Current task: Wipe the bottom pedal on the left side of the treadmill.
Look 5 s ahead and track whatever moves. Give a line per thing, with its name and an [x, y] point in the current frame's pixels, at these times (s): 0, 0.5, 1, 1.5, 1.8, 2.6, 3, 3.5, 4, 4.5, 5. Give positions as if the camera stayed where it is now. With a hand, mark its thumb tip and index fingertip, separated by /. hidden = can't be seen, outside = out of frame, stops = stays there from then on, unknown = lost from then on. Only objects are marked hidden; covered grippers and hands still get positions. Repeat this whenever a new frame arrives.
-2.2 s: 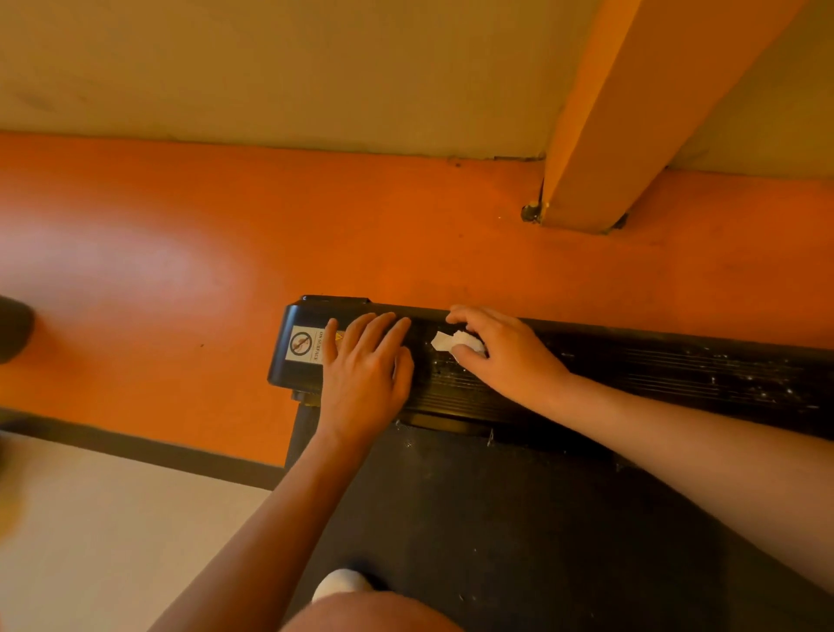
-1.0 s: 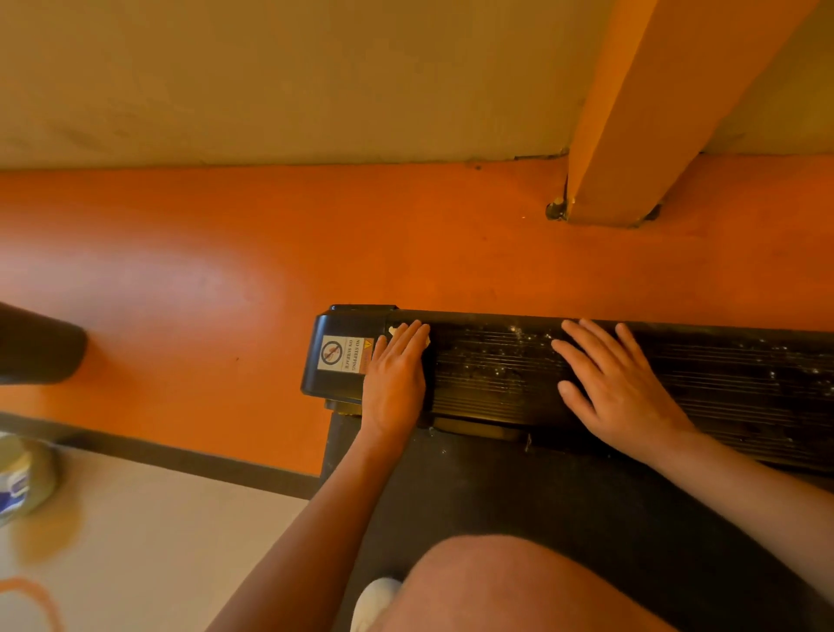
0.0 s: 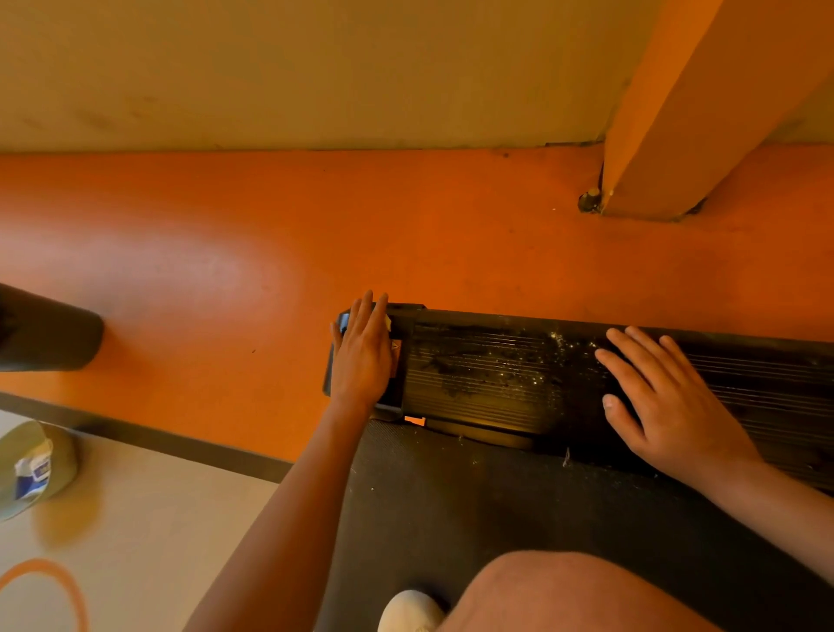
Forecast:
small folded white wipe: [386, 324] [371, 339] [374, 330] [376, 321] [377, 316] [377, 333] [377, 341] [390, 349] [382, 338] [393, 346] [405, 354]
left hand: [382, 328]/[378, 294] [377, 345]/[357, 314] [368, 352]/[352, 320] [374, 360]/[359, 326] [379, 320]/[364, 292] [377, 359]/[363, 325] [378, 348]/[369, 315] [384, 355]/[381, 314] [390, 334]/[364, 305] [395, 360]/[379, 324] [403, 347]/[386, 314]

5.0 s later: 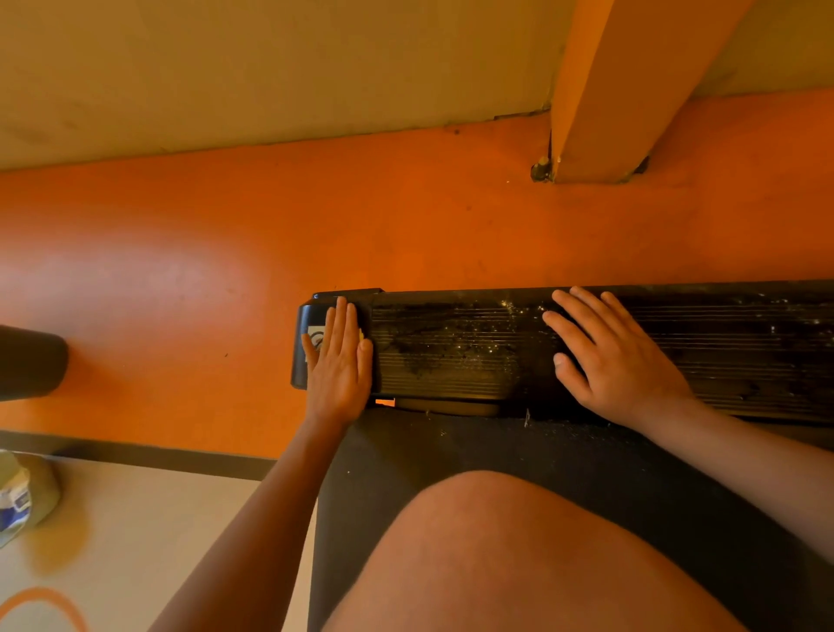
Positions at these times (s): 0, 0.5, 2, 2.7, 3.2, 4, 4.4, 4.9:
small folded white wipe: [366, 339] [379, 346] [402, 362] [399, 331] [397, 327] [400, 322] [413, 302] [420, 313]
left hand: [363, 332]/[344, 301] [382, 348]/[366, 311] [400, 367]/[397, 322] [417, 339]/[406, 305] [426, 352]/[402, 314] [419, 351]/[399, 310] [428, 320]/[406, 280] [432, 335]/[413, 291]

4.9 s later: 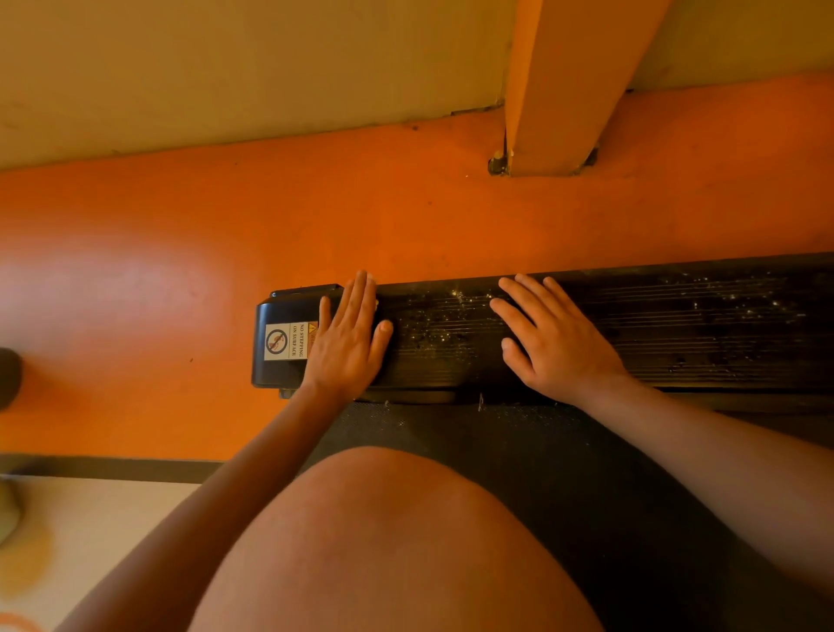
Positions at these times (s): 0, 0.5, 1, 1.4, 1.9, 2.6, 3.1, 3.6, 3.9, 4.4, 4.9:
small folded white wipe: [374, 305] [374, 309] [373, 314] [373, 317] [372, 315] [382, 329] [385, 335] [387, 338] [396, 297] [394, 311] [393, 329]
left hand: [385, 326]/[367, 284] [392, 336]/[371, 294] [382, 331]/[361, 291] [386, 328]/[366, 287] [395, 341]/[372, 298] [410, 377]/[382, 323] [415, 391]/[385, 335] [413, 382]/[387, 333] [417, 316]/[391, 272] [415, 332]/[390, 283] [418, 359]/[390, 308]

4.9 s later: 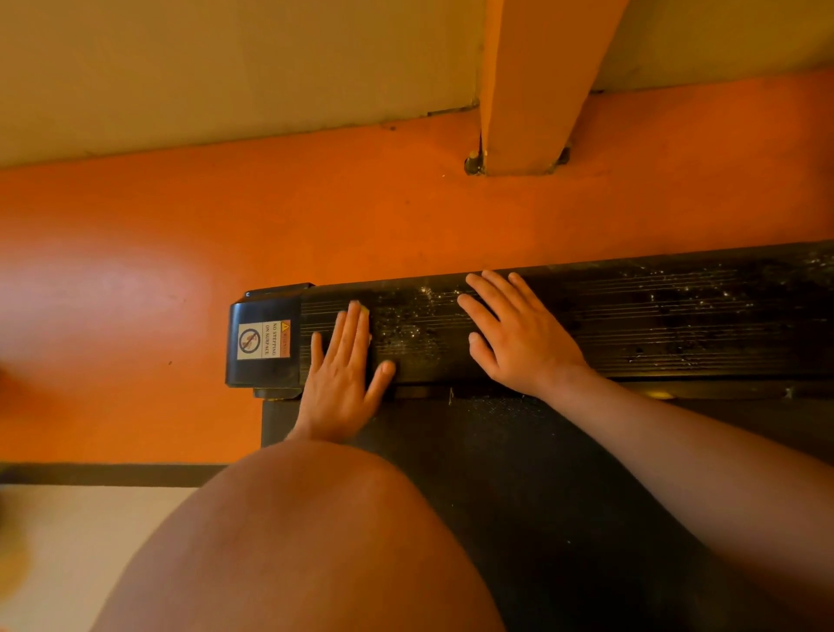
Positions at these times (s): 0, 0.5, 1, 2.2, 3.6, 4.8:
small folded white wipe: [364, 326] [361, 310] [366, 311] [376, 318] hidden [397, 323]
left hand: [388, 355]/[361, 306] [389, 343]/[362, 294] [395, 352]/[367, 301] [405, 366]/[377, 314] [408, 325]/[383, 279] [414, 352]/[396, 309]

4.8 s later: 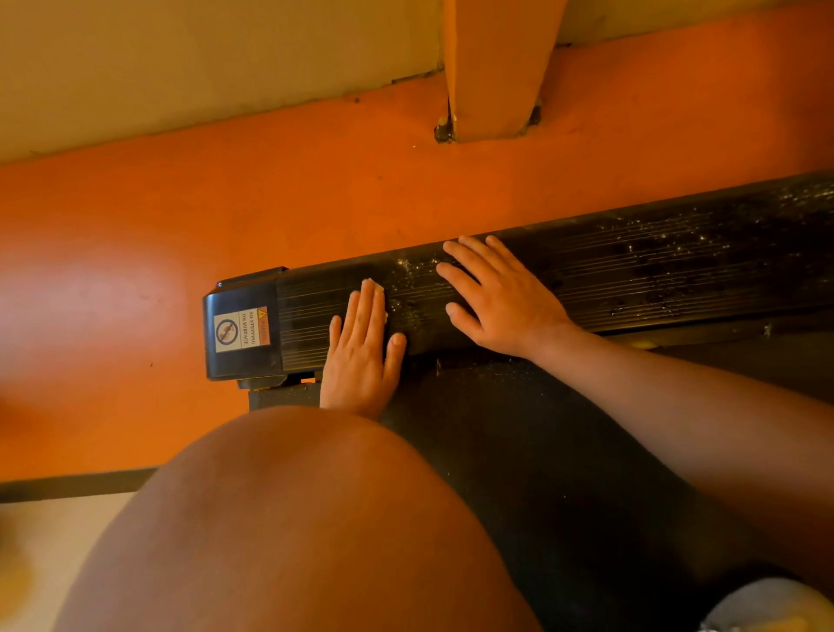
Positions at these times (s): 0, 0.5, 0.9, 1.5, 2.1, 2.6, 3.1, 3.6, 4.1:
small folded white wipe: [377, 298] [389, 289] [392, 300] [387, 273] [395, 282] [400, 290] [404, 306] [412, 323] [404, 305]
left hand: [396, 327]/[374, 285] [410, 317]/[389, 275] [412, 331]/[391, 288] [401, 289]/[378, 250] [418, 324]/[396, 281] [422, 335]/[401, 290] [429, 349]/[406, 303] [436, 363]/[414, 319] [423, 343]/[408, 297]

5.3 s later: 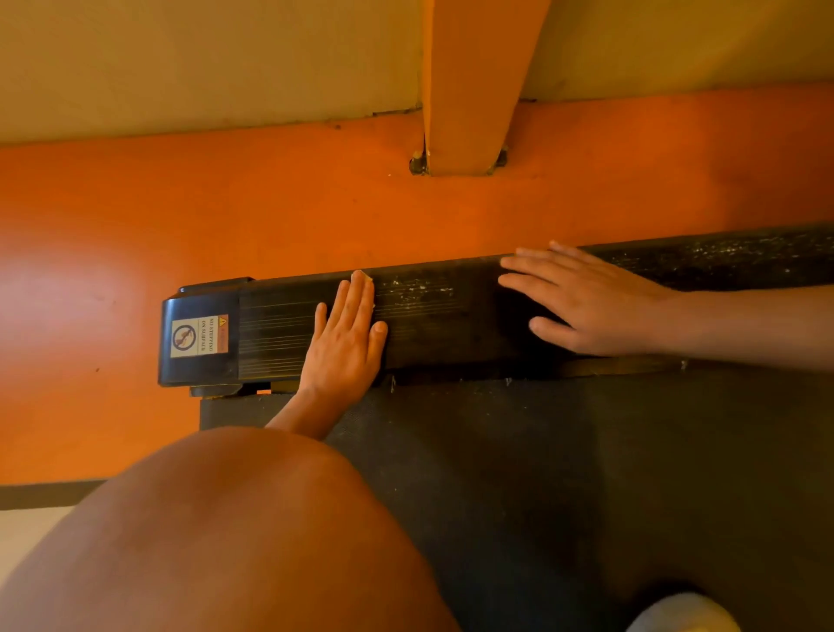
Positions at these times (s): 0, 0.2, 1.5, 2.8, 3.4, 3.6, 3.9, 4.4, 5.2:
small folded white wipe: [365, 287] [365, 286] [377, 309] [390, 318] [396, 307] [402, 290] [404, 285] [405, 287] [408, 316]
left hand: [379, 322]/[366, 280] [381, 321]/[366, 279] [392, 345]/[375, 301] [408, 353]/[390, 309] [411, 347]/[393, 303] [415, 311]/[398, 266] [420, 328]/[403, 283] [419, 323]/[402, 280] [424, 357]/[407, 311]
right hand: [516, 316]/[493, 268] [571, 326]/[548, 278] [576, 326]/[560, 279] stops

